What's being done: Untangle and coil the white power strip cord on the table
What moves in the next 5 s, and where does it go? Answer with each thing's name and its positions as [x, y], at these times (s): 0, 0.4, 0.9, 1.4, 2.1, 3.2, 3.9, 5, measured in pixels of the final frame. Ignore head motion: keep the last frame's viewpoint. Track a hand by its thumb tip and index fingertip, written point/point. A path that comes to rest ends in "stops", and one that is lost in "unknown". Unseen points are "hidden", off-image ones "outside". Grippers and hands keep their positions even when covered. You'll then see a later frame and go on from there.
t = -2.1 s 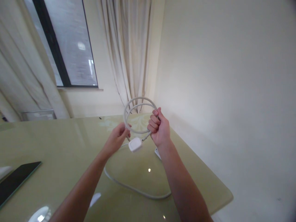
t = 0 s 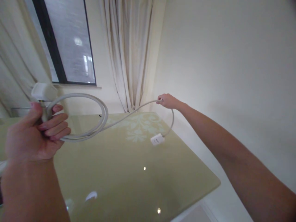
white power strip with cord: [105, 125] [111, 123] [124, 124] [102, 121] [123, 125] [125, 125] [129, 128] [154, 126]
left hand: [40, 105]/[54, 111] [71, 105]/[76, 110] [115, 110]/[113, 114] [108, 118]/[108, 110] [105, 109]/[116, 109] [117, 114]/[122, 119] [124, 122]/[127, 123] [150, 129]/[148, 126]
right hand: [156, 103]/[157, 104] [150, 97]/[158, 91] [133, 96]/[133, 95] [113, 134]/[107, 125] [138, 120]/[139, 125] [138, 128]/[132, 135] [132, 126]/[134, 124] [157, 126]/[156, 129]

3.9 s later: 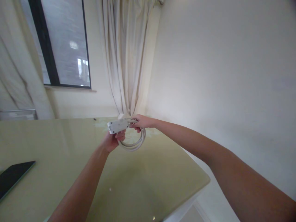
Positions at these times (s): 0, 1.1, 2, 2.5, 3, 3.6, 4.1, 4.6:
white power strip with cord: [126, 129] [149, 129] [151, 131] [151, 130] [144, 128] [123, 123] [132, 122] [126, 129]
left hand: [121, 124]/[123, 125] [145, 132]/[143, 129] [131, 153]/[125, 163] [131, 152]/[126, 161] [132, 150]/[127, 160] [128, 148]/[129, 147] [110, 116]/[117, 119] [114, 111]/[114, 111]
right hand: [128, 129]/[131, 126] [152, 129]/[151, 132] [141, 141]/[142, 141] [144, 137]/[146, 136] unknown

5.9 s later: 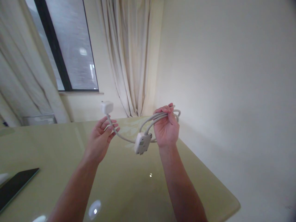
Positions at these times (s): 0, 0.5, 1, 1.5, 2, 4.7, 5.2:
white power strip with cord: [144, 133] [136, 128] [131, 123] [136, 126] [144, 126] [143, 136] [144, 138]
left hand: [115, 125]/[111, 119] [89, 125]/[88, 123] [41, 131]/[40, 143] [85, 121]/[91, 135] [123, 126]/[121, 137] unknown
right hand: [168, 106]/[174, 105] [162, 111]/[157, 107] [151, 108]/[151, 113] [162, 107]/[160, 110] [165, 106]/[165, 110] [148, 116]/[151, 111] [144, 115]/[148, 109]

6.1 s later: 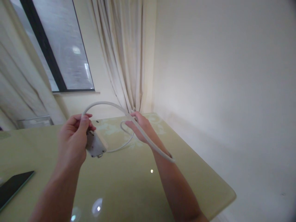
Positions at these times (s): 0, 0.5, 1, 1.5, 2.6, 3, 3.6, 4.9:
white power strip with cord: [129, 122] [126, 150] [123, 158] [114, 150] [129, 152] [123, 149] [116, 153] [126, 168]
left hand: [89, 114]/[92, 118] [114, 128]/[113, 122] [111, 131]/[114, 124] [102, 122]/[107, 118] [97, 127]/[96, 129] [91, 127]/[91, 126] [86, 142]/[82, 144] [167, 179]/[166, 180]
right hand: [124, 123]/[127, 119] [128, 122]/[130, 119] [104, 135]/[103, 134] [109, 136]/[120, 131] [138, 107]/[139, 105] [133, 117]/[129, 108] [138, 112]/[135, 112] [168, 101]/[165, 95]

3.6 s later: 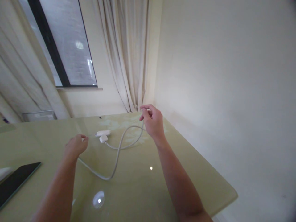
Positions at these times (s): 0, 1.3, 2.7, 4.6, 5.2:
white power strip with cord: [119, 149] [129, 164] [123, 168] [121, 164] [131, 147]
left hand: [90, 136]/[86, 139] [168, 176]/[167, 178] outside [168, 174]/[168, 166] [95, 156]/[90, 150]
right hand: [142, 109]/[139, 109] [175, 99]/[171, 92] [122, 83]/[122, 91] [143, 169]/[145, 168] [159, 146]/[159, 145]

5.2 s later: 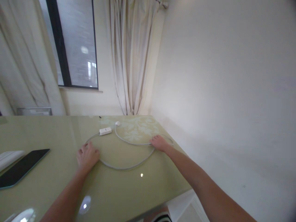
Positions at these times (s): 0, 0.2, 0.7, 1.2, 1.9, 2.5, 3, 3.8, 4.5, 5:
white power strip with cord: [127, 144] [127, 142] [126, 149] [127, 155] [122, 156] [116, 151] [133, 146] [133, 144] [127, 146] [125, 148]
left hand: [95, 148]/[90, 143] [93, 149]/[89, 143] [96, 145]/[97, 142] [106, 148]/[106, 147] [88, 145]/[88, 147] [92, 135]/[96, 140] [117, 149]/[119, 145] [116, 146]/[112, 151] [114, 144]/[109, 149] [118, 148]/[112, 149]
right hand: [151, 144]/[151, 144] [147, 141]/[145, 136] [125, 148]/[123, 148] [123, 161]/[121, 161] [107, 176]/[110, 170] [117, 156]/[118, 148] [118, 146]/[112, 150] [118, 149]/[113, 155] [116, 153]/[121, 146] [125, 147]/[120, 142]

